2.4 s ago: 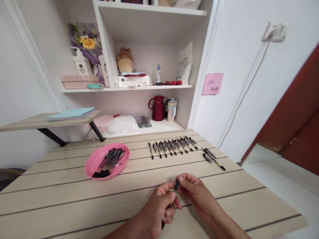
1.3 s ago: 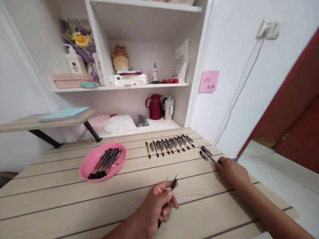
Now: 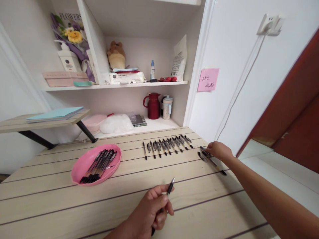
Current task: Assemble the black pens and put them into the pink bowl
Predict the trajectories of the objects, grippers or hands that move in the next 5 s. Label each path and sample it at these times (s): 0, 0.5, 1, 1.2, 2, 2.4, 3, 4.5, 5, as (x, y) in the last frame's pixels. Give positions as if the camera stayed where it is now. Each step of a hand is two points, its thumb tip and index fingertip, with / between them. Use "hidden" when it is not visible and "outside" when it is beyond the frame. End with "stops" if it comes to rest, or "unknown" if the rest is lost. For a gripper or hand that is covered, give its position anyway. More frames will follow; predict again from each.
right hand: (205, 150)/(209, 153) (208, 153)/(210, 155) (210, 155)/(214, 158) (211, 156)/(216, 160) (219, 156)/(222, 162) (214, 156)/(217, 162) (204, 159)/(208, 161) (173, 182)/(171, 185) (174, 186)/(173, 189)

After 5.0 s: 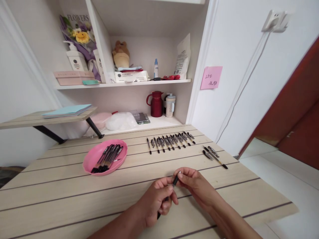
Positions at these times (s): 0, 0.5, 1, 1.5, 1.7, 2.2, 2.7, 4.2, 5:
black pen with clear barrel: (168, 195) (168, 195) (169, 195) (169, 194) (169, 194) (169, 201) (182, 189) (208, 159) (209, 157)
left hand: (173, 185)/(178, 184) (173, 186)/(178, 184) (173, 186)/(178, 184) (174, 187)/(178, 185) (174, 187)/(178, 185) (177, 191)/(179, 195) (172, 186)/(180, 190) (186, 201)/(188, 196) (185, 201)/(188, 197)
right hand: (178, 175)/(177, 178) (188, 162)/(186, 162) (219, 164)/(218, 163) (216, 163)/(216, 163) (216, 161)/(216, 163) (186, 191)/(177, 181) (204, 189)/(193, 182) (212, 164)/(215, 168) (213, 164)/(216, 168)

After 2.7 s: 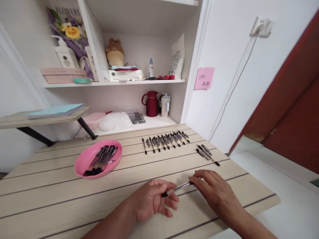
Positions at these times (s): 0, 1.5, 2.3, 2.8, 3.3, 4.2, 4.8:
black pen with clear barrel: (177, 188) (203, 157) (203, 156) (201, 158) stops
left hand: (167, 186)/(175, 189) (181, 200)/(183, 195) (180, 200)/(183, 196) (180, 199)/(183, 195) (116, 156)/(117, 157) (157, 173)/(152, 172) (160, 171)/(160, 172)
right hand: (198, 187)/(188, 181) (205, 162)/(209, 165) (207, 162)/(210, 166) (213, 173)/(215, 178) (199, 185)/(202, 192) (179, 165)/(175, 170) (158, 158)/(160, 165)

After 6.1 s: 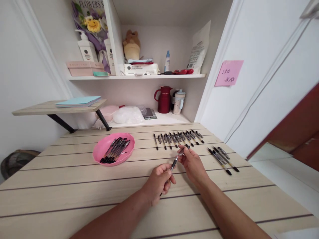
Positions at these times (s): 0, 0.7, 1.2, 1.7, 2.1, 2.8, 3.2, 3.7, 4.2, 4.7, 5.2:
clear pen cap with black clip: (183, 150) (206, 157) (209, 158) stops
right hand: (184, 148)/(180, 147) (208, 161)/(212, 164) (211, 162)/(215, 167) (215, 164)/(218, 169) (190, 163)/(192, 169) (181, 159)/(180, 165) (183, 159)/(180, 163) (182, 160)/(179, 162) (182, 160)/(179, 163) (183, 159)/(180, 160) (216, 166)/(217, 165)

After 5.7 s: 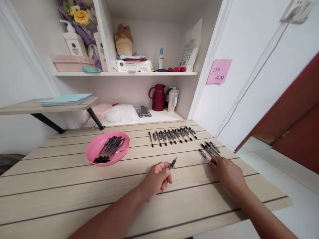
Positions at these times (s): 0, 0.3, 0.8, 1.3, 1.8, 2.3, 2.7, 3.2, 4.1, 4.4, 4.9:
black pen with clear barrel: (166, 173) (167, 172) (166, 173) (167, 173) (168, 172) (198, 160) (208, 158) (208, 158) (206, 156) stops
left hand: (170, 171)/(174, 169) (171, 172)/(174, 169) (171, 172)/(174, 170) (171, 172)/(174, 170) (168, 166)/(170, 164) (168, 167)/(171, 164) (171, 169)/(174, 169) (172, 170)/(176, 170) (151, 158)/(153, 155) (131, 159)/(132, 155) (112, 154)/(109, 154)
right hand: (212, 164)/(213, 166) (210, 161)/(212, 165) (208, 159)/(211, 165) (210, 160)/(212, 164) (185, 177)/(187, 184) (203, 168)/(202, 171) (211, 165)/(214, 169) (213, 165)/(214, 167) (217, 168)/(219, 172) (219, 175)/(221, 180) (211, 189)/(215, 195)

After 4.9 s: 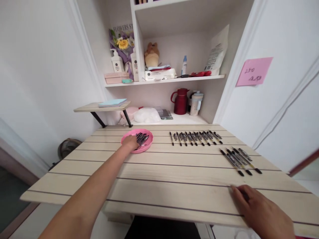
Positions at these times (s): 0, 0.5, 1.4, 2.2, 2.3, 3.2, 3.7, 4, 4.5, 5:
black pen with clear barrel: hidden (138, 136) (183, 154) (183, 161) (183, 160) (184, 160) (188, 161) (191, 166) stops
clear pen cap with black clip: hidden (143, 130) (189, 138) (199, 136) (201, 137) (222, 155) (222, 151) stops
left hand: (140, 144)/(138, 144) (141, 138)/(138, 142) (188, 152)/(187, 155) (188, 155)/(191, 154) (188, 155)/(190, 153) (189, 156)/(192, 155) (194, 157)/(196, 157) (197, 160)/(199, 161) stops
right hand: (233, 190)/(238, 198) (234, 188)/(236, 195) (190, 142)/(190, 146) (201, 138)/(197, 137) (203, 137)/(198, 137) (228, 162)/(229, 165) (219, 156)/(219, 161) (200, 150)/(201, 157) (202, 150)/(198, 151) (202, 151)/(199, 153)

